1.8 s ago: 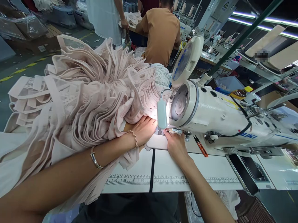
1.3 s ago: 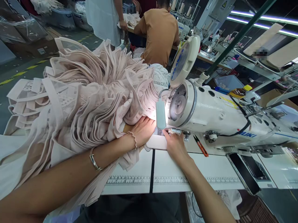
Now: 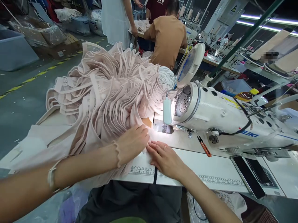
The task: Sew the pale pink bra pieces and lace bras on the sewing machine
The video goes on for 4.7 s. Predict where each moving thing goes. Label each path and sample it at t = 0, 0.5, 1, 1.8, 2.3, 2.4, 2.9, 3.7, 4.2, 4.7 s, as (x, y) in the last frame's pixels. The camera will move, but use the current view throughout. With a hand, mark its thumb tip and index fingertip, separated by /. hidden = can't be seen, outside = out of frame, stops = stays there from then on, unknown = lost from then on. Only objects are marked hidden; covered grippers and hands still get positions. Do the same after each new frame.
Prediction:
pale pink bra piece: (136, 119) (136, 122) (139, 118) (142, 126) (143, 128) (143, 127) (143, 126) (145, 126) (144, 124) (144, 123)
left hand: (143, 142)/(142, 144) (147, 139)/(153, 139) (151, 132)/(155, 131) (161, 139)/(163, 135) (159, 141)/(168, 138) (159, 142)/(167, 139) (163, 140)/(167, 138) (164, 140)/(168, 136) (163, 138)/(168, 136) (164, 136)/(166, 135)
right hand: (156, 153)/(152, 150) (190, 136)/(185, 133) (172, 140)/(170, 141) (170, 135)/(169, 133) (170, 136)/(169, 137) (170, 135)/(169, 138) (169, 141)/(167, 135) (175, 137)/(166, 130) (176, 138)/(167, 131) (175, 137)/(166, 129)

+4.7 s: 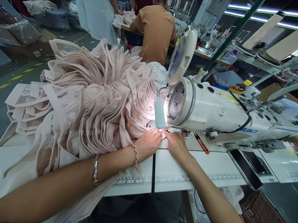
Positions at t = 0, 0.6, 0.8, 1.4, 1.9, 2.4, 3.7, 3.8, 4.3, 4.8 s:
pale pink bra piece: (137, 126) (137, 125) (136, 123) (136, 123) (137, 123) (137, 126) (137, 122) (137, 122) (139, 118) (141, 118)
left hand: (159, 138)/(162, 137) (159, 138)/(162, 134) (153, 135)/(154, 138) (156, 135)/(156, 136) (153, 136)/(158, 137) (157, 139)/(154, 142) (150, 136)/(157, 137) (151, 136)/(157, 137) (154, 135)/(158, 133) (154, 132)/(154, 132)
right hand: (172, 138)/(161, 129) (171, 137)/(161, 130) (172, 138)/(160, 132) (171, 138)/(162, 133) (163, 138)/(163, 140) (165, 137)/(163, 142) (170, 140)/(161, 141) (170, 140)/(161, 140) (170, 139)/(161, 135) (170, 138)/(161, 131)

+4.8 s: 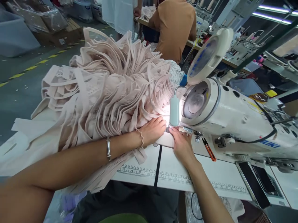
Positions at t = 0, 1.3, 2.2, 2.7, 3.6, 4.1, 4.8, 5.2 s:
pale pink bra piece: hidden hidden hidden hidden (147, 119) (147, 125) (146, 120) (147, 121)
left hand: (162, 129)/(162, 129) (162, 126)/(166, 124) (161, 125)/(163, 126) (162, 124)/(164, 125) (154, 141)/(160, 143) (160, 144)/(157, 147) (160, 136)/(162, 135) (160, 137)/(167, 134)
right hand: (177, 138)/(168, 130) (180, 137)/(170, 128) (179, 139)/(169, 127) (177, 136)/(169, 128) (169, 154)/(170, 157) (168, 153)/(165, 153) (179, 142)/(174, 141) (176, 137)/(174, 140)

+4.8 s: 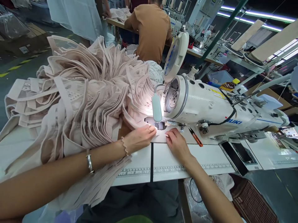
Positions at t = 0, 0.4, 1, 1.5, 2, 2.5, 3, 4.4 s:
left hand: (149, 134)/(152, 133) (150, 135)/(157, 131) (151, 134)/(155, 131) (151, 140)/(159, 135) (155, 139)/(160, 135) (156, 136)/(157, 137) (157, 137)/(161, 132) (157, 134)/(160, 130)
right hand: (168, 136)/(164, 136) (165, 132)/(164, 135) (161, 130)/(161, 130) (164, 134)/(161, 134) (162, 139)/(159, 131) (164, 134)/(157, 130) (168, 133)/(158, 126) (167, 132)/(158, 127)

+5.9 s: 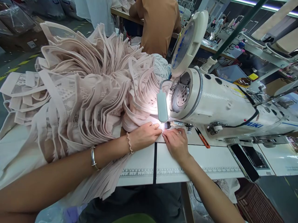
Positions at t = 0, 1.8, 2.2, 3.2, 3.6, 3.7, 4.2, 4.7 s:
pale pink bra piece: (137, 118) (139, 113) (139, 111) (140, 108) stops
left hand: (156, 133)/(156, 136) (156, 129)/(158, 130) (157, 124)/(161, 126) (159, 127)/(159, 121) (157, 128)/(158, 122) (157, 128)/(159, 123) (157, 127)/(160, 120) (158, 127)/(160, 120)
right hand: (164, 134)/(163, 137) (171, 135)/(161, 130) (170, 133)/(162, 126) (173, 131)/(164, 130) (174, 132)/(164, 124) (173, 132)/(163, 125) (173, 133)/(163, 123) (173, 133)/(163, 122)

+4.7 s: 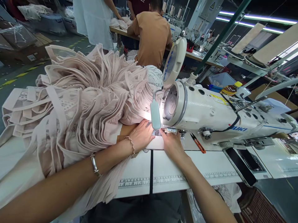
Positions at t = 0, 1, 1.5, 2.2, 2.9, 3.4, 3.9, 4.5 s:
pale pink bra piece: hidden hidden (129, 155) (136, 142) (130, 133) (129, 131) (126, 131) (132, 135)
right hand: (169, 139)/(159, 128) (161, 136)/(159, 136) (137, 158)/(144, 158) (154, 157)/(163, 155) (174, 134)/(172, 135) (166, 140)/(164, 141) (168, 140)/(165, 143) (163, 136)/(162, 136)

